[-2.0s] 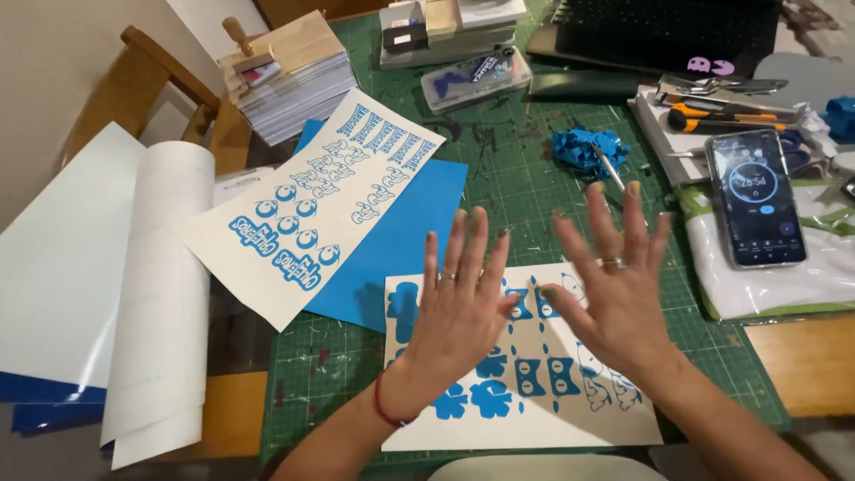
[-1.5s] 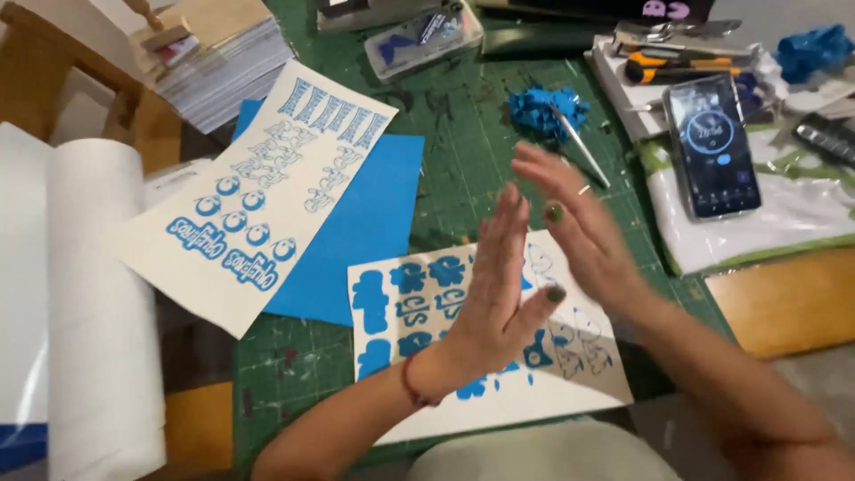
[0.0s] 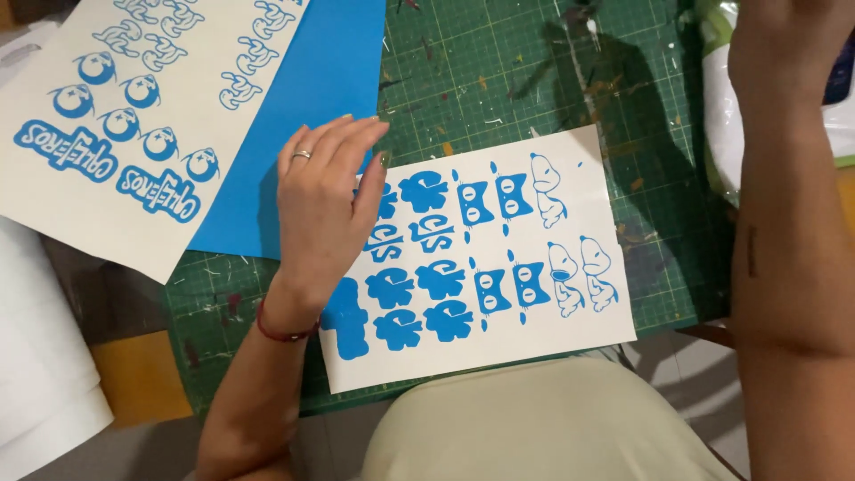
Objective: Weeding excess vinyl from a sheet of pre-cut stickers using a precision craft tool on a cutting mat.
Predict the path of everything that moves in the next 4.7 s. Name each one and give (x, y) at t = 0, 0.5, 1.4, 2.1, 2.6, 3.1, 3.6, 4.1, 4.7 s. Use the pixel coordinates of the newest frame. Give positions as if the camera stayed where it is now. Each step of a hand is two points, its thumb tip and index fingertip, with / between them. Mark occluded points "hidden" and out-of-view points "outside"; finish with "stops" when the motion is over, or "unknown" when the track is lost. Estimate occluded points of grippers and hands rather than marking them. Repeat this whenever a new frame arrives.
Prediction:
white craft knife: hidden hidden (702, 114) (706, 134) (557, 202) (563, 174) (551, 165) (556, 167) (559, 169)
left hand: (379, 156)/(386, 127) (398, 176)/(404, 142) (285, 253)/(276, 193) (413, 289)/(403, 198) (471, 258)/(463, 179) (473, 254)/(459, 183) (469, 251)/(469, 197) stops

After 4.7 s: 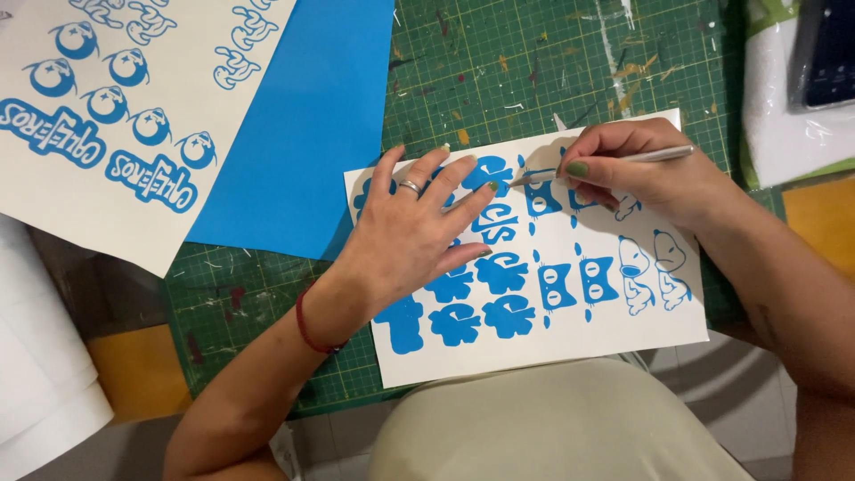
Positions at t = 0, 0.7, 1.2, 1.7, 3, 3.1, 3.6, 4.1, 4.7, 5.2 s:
white craft knife: (604, 166) (602, 166) (602, 167) (599, 169) (594, 170) (593, 171) (588, 172) (584, 174) (598, 159) (599, 153)
small blue vinyl scraps: hidden hidden hidden hidden hidden hidden (474, 182) (470, 168) (432, 156) hidden
left hand: (488, 247)/(489, 190) (498, 228)/(502, 183) (490, 221)/(496, 182) (487, 221)/(492, 186) (471, 187)/(473, 178) (470, 185)/(472, 174) (466, 175)/(470, 163) (467, 164)/(471, 151) (449, 152)/(438, 156) (461, 164)/(477, 144)
right hand: (573, 167)/(564, 180) (573, 168)/(560, 181) (576, 162)/(562, 181) (572, 165)/(559, 183) (576, 160)/(552, 181) (575, 160)/(550, 181) (576, 165)/(548, 176) (575, 167)/(544, 181) (588, 153)/(560, 171) (589, 145)/(565, 165)

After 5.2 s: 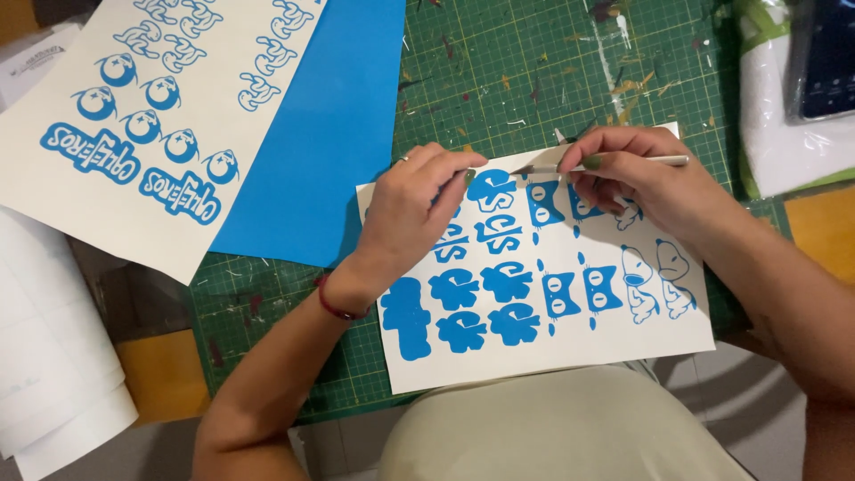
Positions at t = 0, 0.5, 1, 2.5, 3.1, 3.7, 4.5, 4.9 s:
small blue vinyl scraps: hidden hidden hidden (423, 180) (440, 204) (457, 198) (477, 191) (460, 190)
left hand: (466, 178)/(482, 159) (478, 190)/(492, 172) (481, 190)/(499, 173) (454, 180)/(440, 186) (470, 192)/(486, 175) (487, 211)/(507, 184) (500, 191)/(500, 181) (487, 185)/(489, 180)

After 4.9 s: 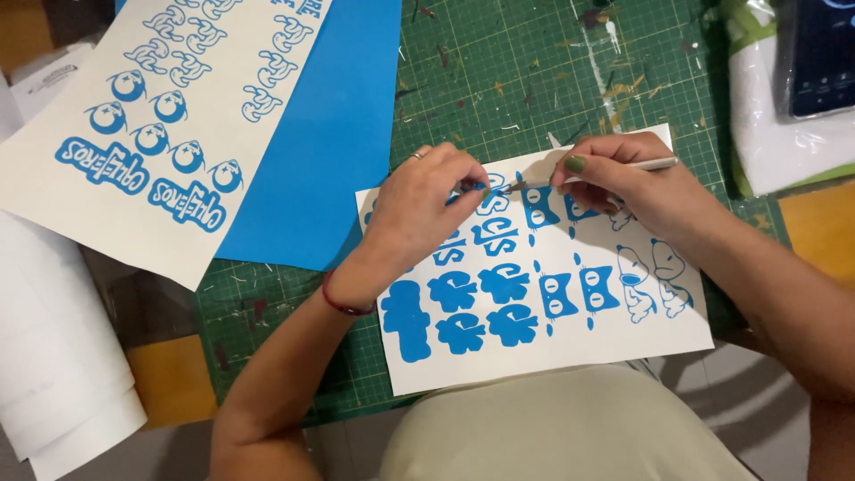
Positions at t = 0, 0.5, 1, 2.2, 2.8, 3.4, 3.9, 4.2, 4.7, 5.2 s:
white craft knife: (592, 175) (590, 175) (590, 176) (590, 176) (575, 183) (572, 191) (584, 176) (618, 165) (490, 140) (510, 181)
small blue vinyl scraps: (457, 195) (475, 195) (446, 190) (445, 142) (446, 177) (435, 192) (434, 159) (418, 158) (441, 162) (470, 213)
left hand: (483, 190)/(485, 184) (496, 192)/(499, 186) (471, 191)/(472, 189) (437, 156)/(441, 155) (450, 183)/(468, 144) (456, 192)/(472, 199) (436, 175)/(456, 125) (418, 184)/(430, 124) (443, 227)/(429, 134) (439, 201)/(424, 136)
right hand: (569, 160)/(554, 192) (568, 159)/(552, 190) (565, 162)/(551, 190) (566, 162)/(551, 193) (560, 174)/(539, 193) (558, 188)/(533, 197) (574, 168)/(551, 186) (597, 166)/(566, 171) (465, 171)/(449, 158) (482, 216)/(478, 216)

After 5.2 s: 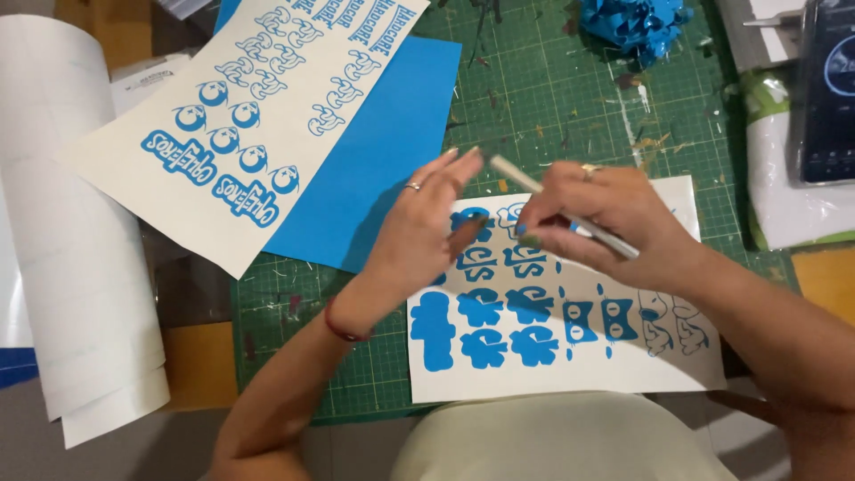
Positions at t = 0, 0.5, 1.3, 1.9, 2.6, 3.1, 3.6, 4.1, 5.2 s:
white craft knife: (561, 204) (525, 202) (528, 211) (563, 188) (543, 222) (570, 196) (573, 213) (573, 187) (568, 187)
small blue vinyl scraps: (521, 228) (489, 231) (422, 240) (427, 248) (425, 239) (486, 245) (427, 219) (420, 246) (430, 246)
left hand: (485, 219)/(481, 159) (534, 255)/(526, 221) (511, 208)/(478, 173) (526, 243)/(479, 187) (512, 245)/(482, 170) (544, 265)/(536, 194) (486, 234)/(484, 169) (466, 284)/(463, 210) (483, 275)/(471, 216)
right hand: (532, 232)/(527, 232) (500, 245)/(491, 218) (490, 231)/(507, 219) (516, 199)/(538, 193) (519, 237)/(509, 232) (540, 192)/(556, 196) (557, 216)/(542, 205) (558, 170)/(546, 197) (547, 177)/(550, 196)

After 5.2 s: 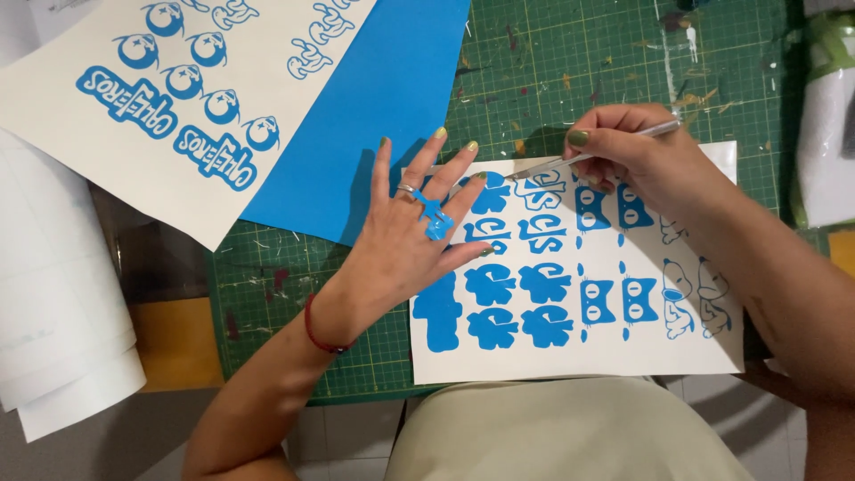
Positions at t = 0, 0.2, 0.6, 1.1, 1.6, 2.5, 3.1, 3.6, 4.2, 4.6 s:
white craft knife: (594, 151) (594, 151) (591, 153) (589, 153) (590, 154) (586, 156) (592, 157) (560, 221) (575, 182) (618, 152)
small blue vinyl scraps: (433, 216) (436, 215) (440, 210) (441, 199) (426, 199) (401, 197) (411, 187) (454, 221) (463, 238) (425, 224)
left hand: (492, 249)/(481, 183) (494, 247)/(486, 183) (499, 244)/(492, 180) (495, 224)/(497, 176) (482, 204)/(475, 188) (450, 195)/(452, 195) (485, 228)/(503, 189) (483, 202)/(497, 164) (482, 219)/(495, 203) (474, 233)/(475, 185)
right hand: (570, 138)/(573, 160) (568, 140)/(573, 162) (565, 143)/(570, 166) (567, 141)/(567, 166) (566, 144)/(570, 168) (569, 144)/(557, 164) (548, 198)/(540, 166) (521, 234)/(527, 229) (540, 202)/(538, 183) (593, 123)/(569, 170)

